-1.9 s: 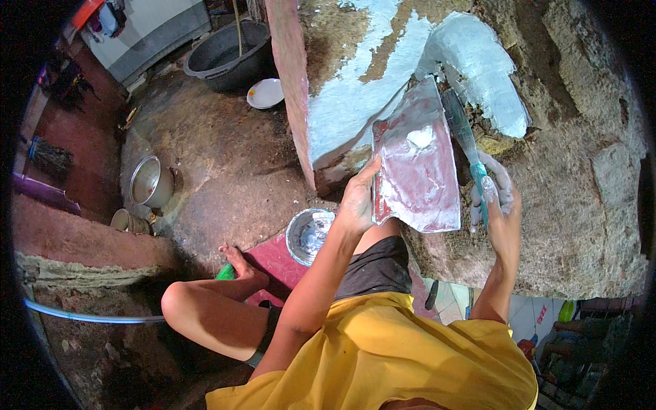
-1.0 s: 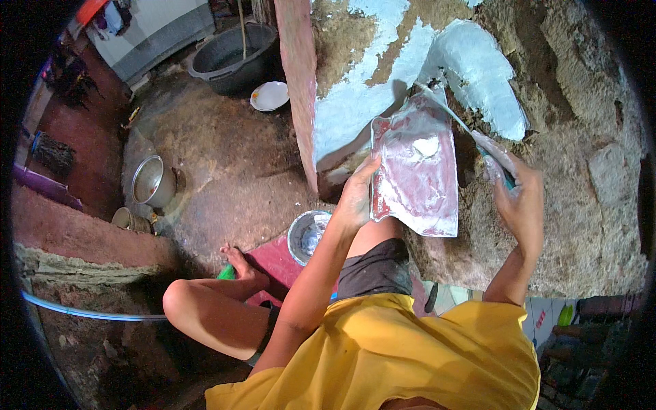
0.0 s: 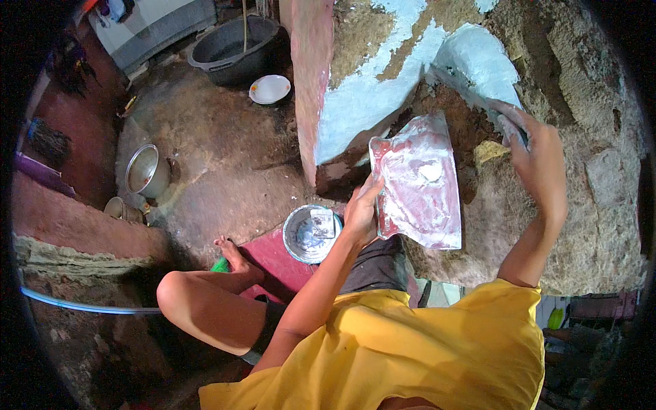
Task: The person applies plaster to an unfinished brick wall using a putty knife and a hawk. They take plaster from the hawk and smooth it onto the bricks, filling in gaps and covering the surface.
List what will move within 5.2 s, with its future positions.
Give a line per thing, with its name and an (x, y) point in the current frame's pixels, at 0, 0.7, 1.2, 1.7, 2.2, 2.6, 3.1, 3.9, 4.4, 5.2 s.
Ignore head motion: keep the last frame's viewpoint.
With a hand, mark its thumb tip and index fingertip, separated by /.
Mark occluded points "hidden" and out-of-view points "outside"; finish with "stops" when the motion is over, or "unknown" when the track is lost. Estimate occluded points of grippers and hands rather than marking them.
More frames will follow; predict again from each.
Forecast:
red plaster-covered hawk board: (418, 184) (399, 197) (394, 201) (396, 204) (395, 202) (385, 202) (349, 210) (314, 222) stops
putty knife with teal handle: (482, 102) (464, 116) (478, 97) (471, 115) (482, 114) (450, 171) (421, 199) (453, 194) (500, 120) (502, 95)
left hand: (382, 177)/(390, 167) (364, 195)/(371, 183) (360, 202)/(366, 187) (361, 202)/(367, 188) (362, 203)/(367, 187) (349, 198)/(358, 186) (312, 198)/(324, 183) (271, 223)/(276, 207) (277, 222)/(284, 207) (279, 218)/(287, 205)
right hand: (514, 132)/(503, 106) (498, 135)/(481, 114) (516, 119)/(502, 99) (503, 139)/(491, 117) (515, 143)/(508, 125) (492, 185)/(482, 163) (451, 200)/(439, 193) (485, 211)/(478, 196) (534, 143)/(525, 112) (530, 109)/(527, 83)

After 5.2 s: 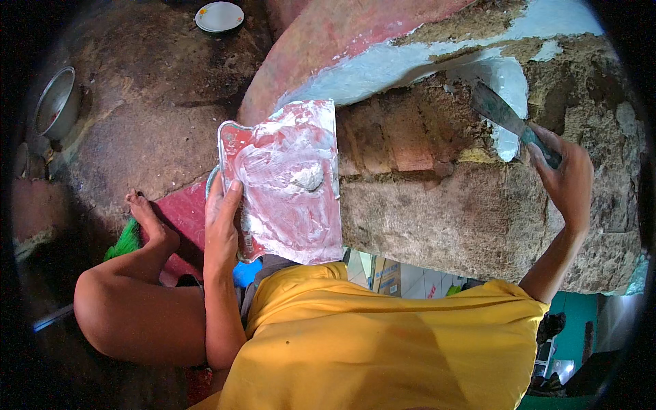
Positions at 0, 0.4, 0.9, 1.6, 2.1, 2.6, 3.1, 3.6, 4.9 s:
putty knife with teal handle: (515, 124) (519, 110) (542, 114) (515, 100) (519, 103) (530, 89) (506, 81) (515, 89) (508, 81)
right hand: (535, 148)/(539, 127) (546, 131)/(555, 113) (572, 134)/(576, 112) (543, 111)/(550, 86) (550, 116)/(559, 90) (565, 99)/(569, 74) (536, 90)/(543, 65) (553, 96)/(551, 73) (545, 88)/(545, 67)

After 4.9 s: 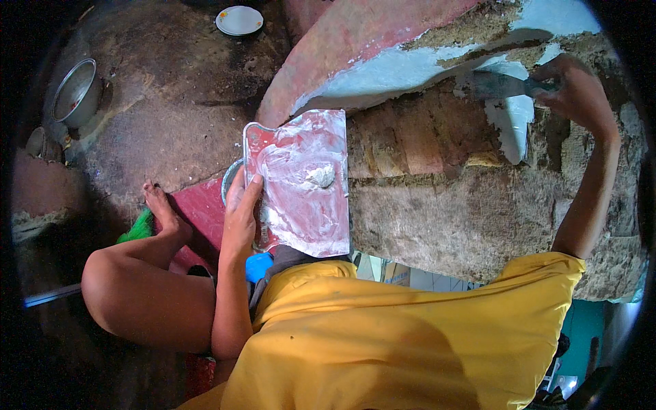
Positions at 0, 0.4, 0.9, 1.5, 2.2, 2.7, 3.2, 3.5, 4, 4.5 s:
red plaster-covered hawk board: (300, 183) (301, 183) (299, 183) (299, 183) (300, 187) (303, 190) (304, 195) (292, 197) (293, 222) (213, 203)
putty knife with teal handle: (515, 87) (549, 91) (547, 104) (551, 105) (531, 92) (523, 156) (375, 196) (378, 198) (410, 194) (338, 126)
left hand: (260, 178)/(263, 161) (261, 177)/(264, 161) (259, 177)/(265, 161) (259, 177)/(263, 161) (259, 180)/(262, 161) (259, 178)/(265, 160) (251, 181)/(263, 164) (242, 183)/(253, 162) (261, 186)/(266, 176) (174, 173)/(176, 161)
right hand: (550, 93)/(550, 72) (581, 107)/(581, 80) (580, 117)/(582, 94) (582, 122)/(582, 102) (569, 106)/(572, 84) (560, 186)/(562, 154) (406, 216)/(401, 191) (405, 214)/(401, 192) (444, 204)/(435, 183) (395, 139)/(393, 109)

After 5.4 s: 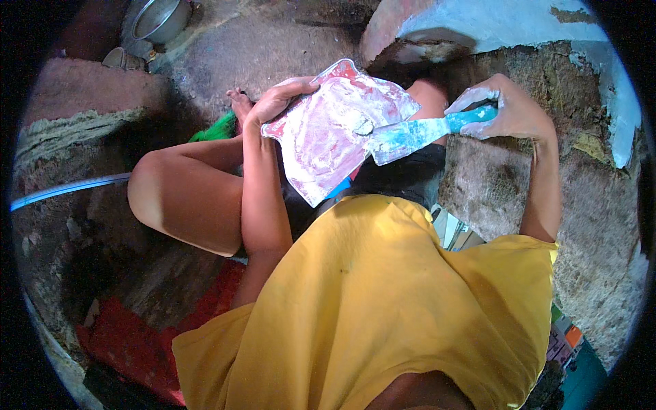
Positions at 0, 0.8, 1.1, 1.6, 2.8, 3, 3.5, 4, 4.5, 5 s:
red plaster-covered hawk board: (334, 128) (346, 123) (348, 125) (355, 124) stops
putty knife with teal handle: (433, 129) (581, 156) (608, 155) (604, 150) (608, 139) (605, 148) (598, 137) (606, 150) (609, 152) (615, 154)
left hand: (309, 85)/(318, 84) (307, 86)/(311, 77) (310, 90)/(316, 82) (321, 88)/(329, 81) (326, 92)/(330, 86) (327, 94)/(331, 86) stops
right hand: (471, 132)/(459, 112) (572, 202)/(572, 182) (598, 207)/(600, 190) (600, 198)/(602, 187) (599, 195)/(605, 181) (596, 203)/(602, 191) (587, 196)/(597, 185) (595, 211)/(605, 201) (599, 213)/(609, 204) (601, 207)/(609, 197)

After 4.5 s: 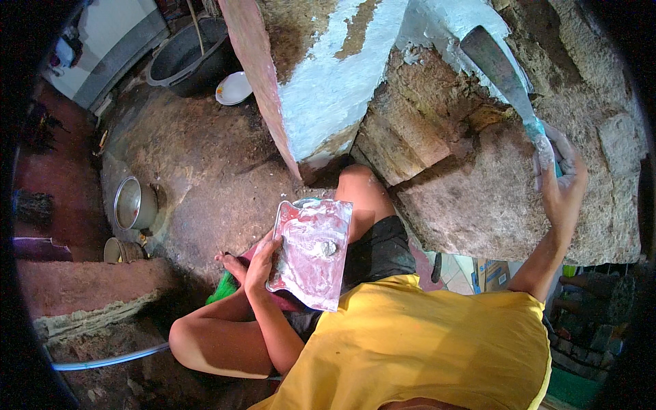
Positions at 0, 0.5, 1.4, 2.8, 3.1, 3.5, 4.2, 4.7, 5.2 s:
putty knife with teal handle: (515, 91) (519, 87) (503, 88) (516, 90) (507, 95) (501, 88) (506, 78) (531, 83) (395, 203)
left hand: (279, 240)/(282, 229) (278, 240)/(279, 229) (277, 240)/(278, 230) (278, 240)/(280, 229) (277, 239)/(281, 229) (276, 240)/(278, 229) (276, 240)/(278, 229) (273, 239)/(278, 226) (258, 237)/(266, 223)
right hand: (548, 154)/(551, 134) (543, 150)/(544, 130) (537, 151)/(539, 130) (546, 151)/(544, 128) (541, 151)/(540, 128) (538, 143)/(533, 119) (545, 127)/(540, 100) (571, 153)/(567, 128) (437, 212)/(422, 199)

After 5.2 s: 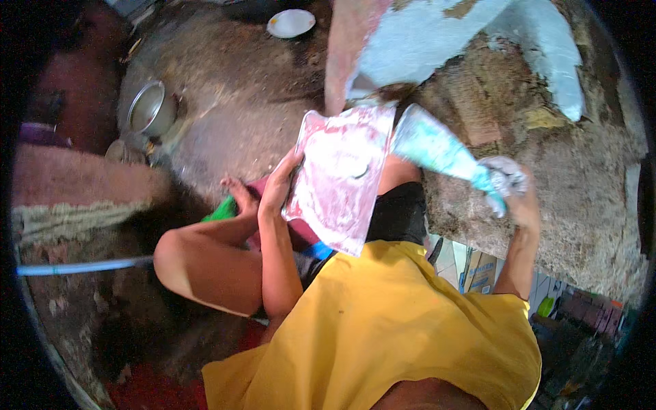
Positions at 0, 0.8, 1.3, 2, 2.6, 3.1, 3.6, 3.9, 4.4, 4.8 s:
red plaster-covered hawk board: (339, 175) (314, 168) (295, 165) (309, 167) (314, 166) (314, 167) (320, 175) (327, 196) (324, 191) (324, 183)
putty knife with teal handle: (453, 158) (432, 164) (443, 141) (530, 80) (549, 117) (553, 101) (487, 134) (433, 146) (413, 177) (432, 165)
left hand: (297, 156)/(305, 147) (264, 159)/(272, 146) (251, 160)/(259, 148) (265, 160)/(271, 149) (272, 159)/(276, 147) (270, 158)/(273, 150) (277, 158)/(280, 149) (290, 167)/(298, 157) (290, 164)/(300, 160) (289, 160)/(298, 154)
right hand: (489, 177)/(477, 163) (457, 179)/(448, 167) (467, 173)/(461, 155) (534, 123)/(543, 97) (553, 165)/(560, 141) (561, 145)/(568, 122) (523, 170)/(520, 142) (469, 169)/(464, 145) (443, 190)/(430, 173) (466, 194)/(458, 166)

